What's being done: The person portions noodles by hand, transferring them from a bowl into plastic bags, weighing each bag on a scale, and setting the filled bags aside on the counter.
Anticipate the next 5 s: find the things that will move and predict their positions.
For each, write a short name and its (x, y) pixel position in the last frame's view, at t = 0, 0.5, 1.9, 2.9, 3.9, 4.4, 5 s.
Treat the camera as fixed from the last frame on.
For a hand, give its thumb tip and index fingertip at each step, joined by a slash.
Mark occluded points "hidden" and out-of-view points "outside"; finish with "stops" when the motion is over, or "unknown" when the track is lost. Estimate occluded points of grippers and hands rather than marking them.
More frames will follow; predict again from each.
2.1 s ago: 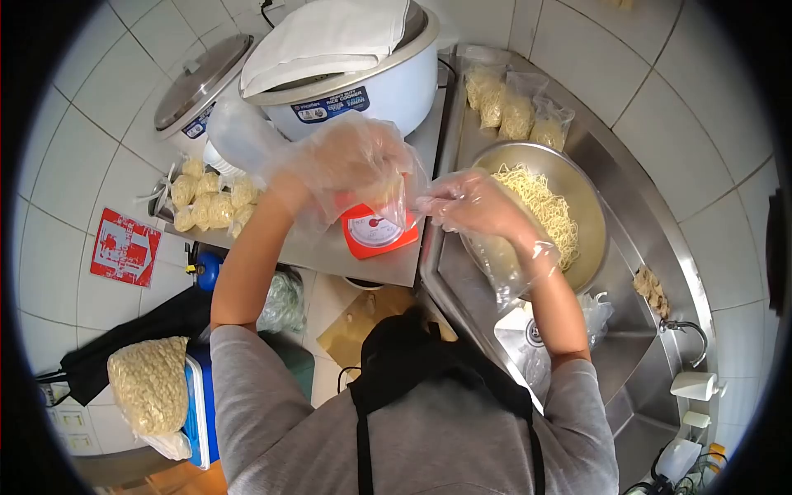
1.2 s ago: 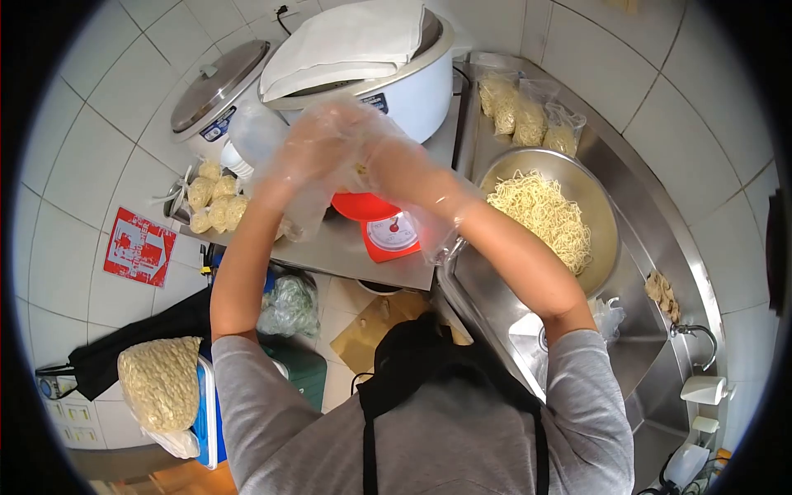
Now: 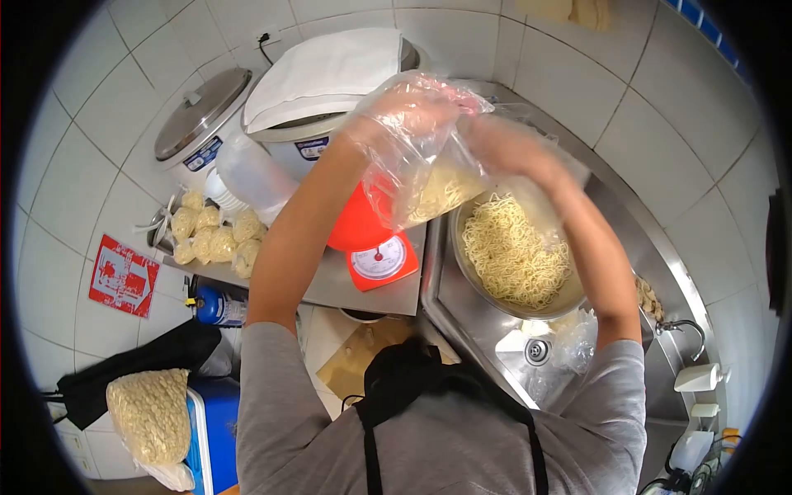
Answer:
clear plastic bag of noodles: (441, 183) (530, 214) (498, 232) (501, 233) stops
handful of yellow noodles: hidden hidden (566, 208) (639, 94) (539, 200) hidden hidden
left hand: (454, 111)/(466, 108) (514, 188)/(522, 186) (482, 198)/(489, 188) (490, 202)/(500, 186) (497, 211)/(506, 189) (495, 209)/(504, 190) (499, 212)/(511, 191)
right hand: (482, 146)/(479, 143) (560, 143)/(554, 137) (582, 210)/(584, 185) unknown

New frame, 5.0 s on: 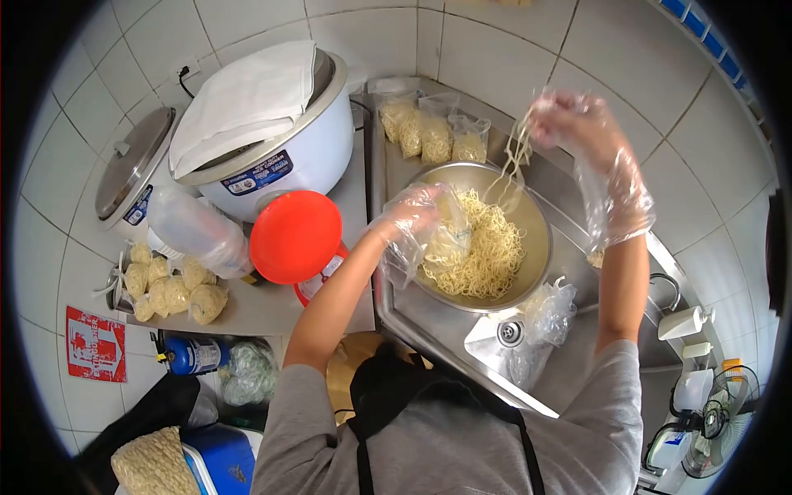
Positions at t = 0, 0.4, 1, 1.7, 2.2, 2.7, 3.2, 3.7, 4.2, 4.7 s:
clear plastic bag of noodles: (447, 230) (446, 227) (441, 227) (451, 230) (449, 227) (463, 228) (459, 225) (452, 239) (311, 189) (311, 228)
few yellow noodle strands: (517, 151) (542, 73) (547, 99) (527, 141) (517, 161) (520, 132) (473, 196) hidden hidden hidden
left hand: (437, 211)/(446, 186) (435, 208)/(443, 185) (433, 209)/(441, 185) (440, 213)/(446, 187) (435, 216)/(437, 204) (450, 216)/(462, 192) (442, 214)/(461, 190) (429, 215)/(442, 201) (277, 124)/(295, 110) (297, 216)/(307, 203)
right hand: (539, 108)/(531, 105) outside unknown

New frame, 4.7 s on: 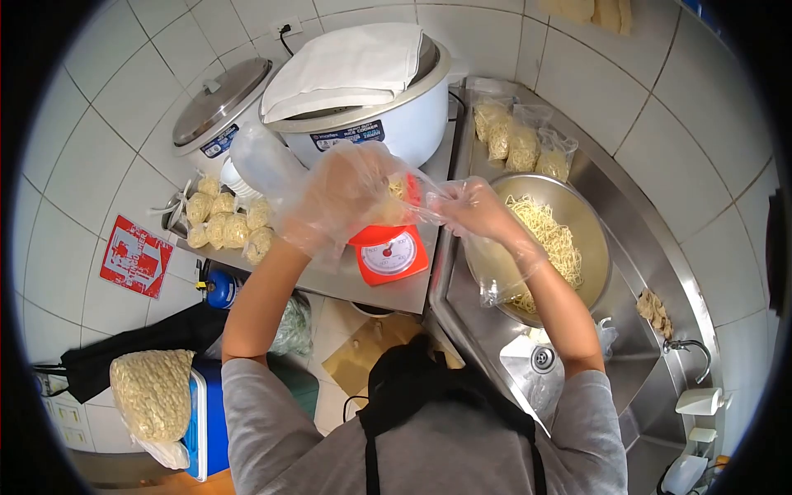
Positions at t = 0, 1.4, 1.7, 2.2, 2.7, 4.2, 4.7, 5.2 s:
clear plastic bag of noodles: (394, 196) (419, 200) (418, 203) (415, 200) (418, 200) (413, 198) (383, 196) (345, 186)
handful of yellow noodles: hidden (603, 219) (609, 185) (595, 175) (610, 168) (660, 53) (459, 44) (342, 90)
left hand: (385, 179)/(397, 171) (410, 187)/(403, 190) (403, 189)/(396, 193) (400, 191)/(401, 190) (403, 188)/(406, 185) (401, 200)/(410, 186) (373, 186)/(395, 151) (328, 157)/(357, 135)
right hand: (435, 200)/(436, 206) (611, 197)/(610, 189) (625, 156)/(623, 157) (616, 129)/(615, 127) (628, 125)/(621, 113) unknown

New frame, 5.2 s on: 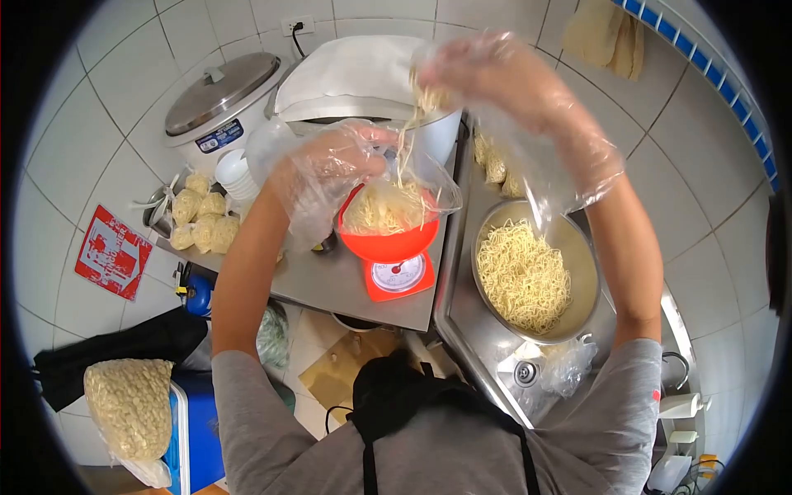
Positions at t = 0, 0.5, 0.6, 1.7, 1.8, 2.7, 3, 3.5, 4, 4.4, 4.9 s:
clear plastic bag of noodles: (389, 203) (393, 206) (397, 208) (472, 236) (478, 237) (456, 229) (457, 229) (457, 228) (457, 228) (457, 227) (444, 225)
handful of yellow noodles: hidden hidden hidden hidden hidden (619, 227) (613, 214) (556, 271) (607, 228) (669, 162) (694, 103)
left hand: (378, 171)/(403, 151) (390, 175)/(413, 155) (398, 180)/(421, 156) (435, 249)/(450, 223) (441, 252)/(453, 227) (435, 232)/(432, 229) (434, 232)/(431, 235) (431, 234)/(439, 224) (422, 234)/(433, 224) (436, 228)/(439, 222) (425, 218)/(440, 200)
right hand: (430, 70)/(434, 70) (431, 265)/(427, 239) (415, 261)/(411, 243) (530, 266)/(539, 265) (531, 278)/(540, 274) (650, 188)/(641, 183) (638, 172)/(628, 168) (557, 266)/(564, 263) (630, 212)/(630, 215) (694, 118)/(686, 113) (709, 59)/(704, 53)

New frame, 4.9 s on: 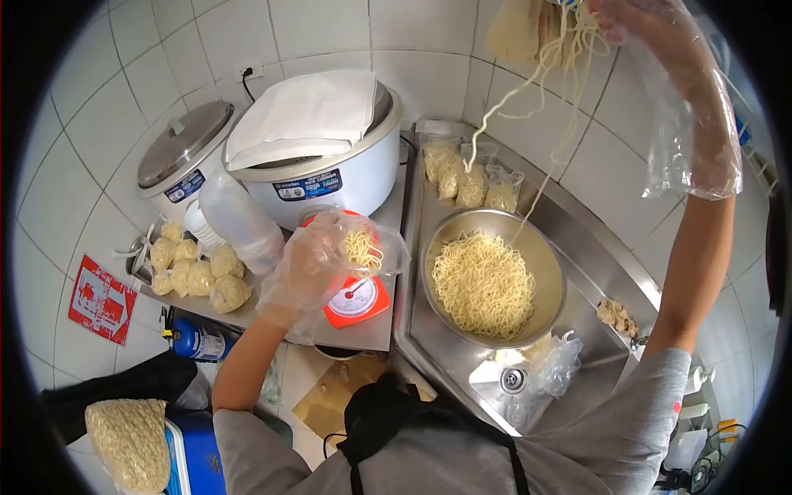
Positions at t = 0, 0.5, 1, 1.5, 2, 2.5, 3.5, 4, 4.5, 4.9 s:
clear plastic bag of noodles: (363, 247) (362, 244) (340, 240) (315, 234) (354, 254) (393, 261) (369, 260) (348, 248) (329, 238) (334, 238)
handful of yellow noodles: (563, 56) (566, 48) (341, 109) (320, 227) hidden hidden hidden hidden hidden hidden
few yellow noodle strands: hidden hidden hidden hidden hidden hidden (565, 189) (441, 171) (327, 168) hidden
left hand: (343, 244)/(356, 225) (346, 255)/(354, 219) (319, 233)/(333, 202) (298, 219)/(322, 191) (352, 272)/(367, 261) (343, 259)/(349, 233) (353, 261)/(365, 242) unknown
right hand: (593, 1)/outside (589, 0)/(583, 5) (363, 10)/(365, 18) (339, 179)/(338, 159) (391, 224)/(391, 223) (499, 296)/(506, 290) (617, 92)/(607, 89) unknown

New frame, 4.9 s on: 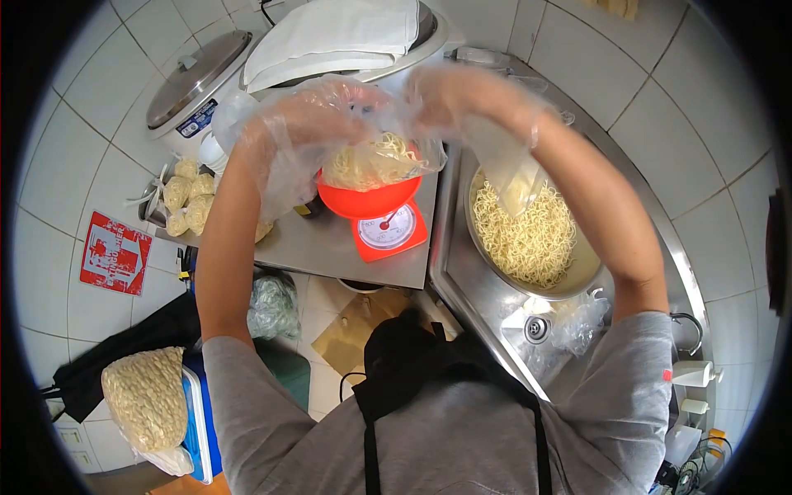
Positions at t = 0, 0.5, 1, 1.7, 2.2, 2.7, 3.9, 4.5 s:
clear plastic bag of noodles: (377, 158) (425, 185) (460, 193) (449, 192) (426, 192) (406, 193) (374, 158) (435, 193)
few yellow noodle strands: hidden hidden hidden (605, 162) (593, 108) (403, 51) hidden hidden
left hand: (361, 138)/(381, 111) (375, 190)/(398, 172) (397, 205)/(409, 187) (397, 218)/(400, 200) (398, 215)/(402, 197) (392, 179)/(384, 179) (342, 136)/(364, 115) (407, 181)/(414, 164)
right hand: (414, 115)/(420, 100) (477, 166)/(486, 148) (531, 209)/(544, 208) (618, 147)/(613, 144) (639, 63)/(613, 57) (421, 25)/(422, 38) (400, 109)/(400, 89) (500, 153)/(503, 150)

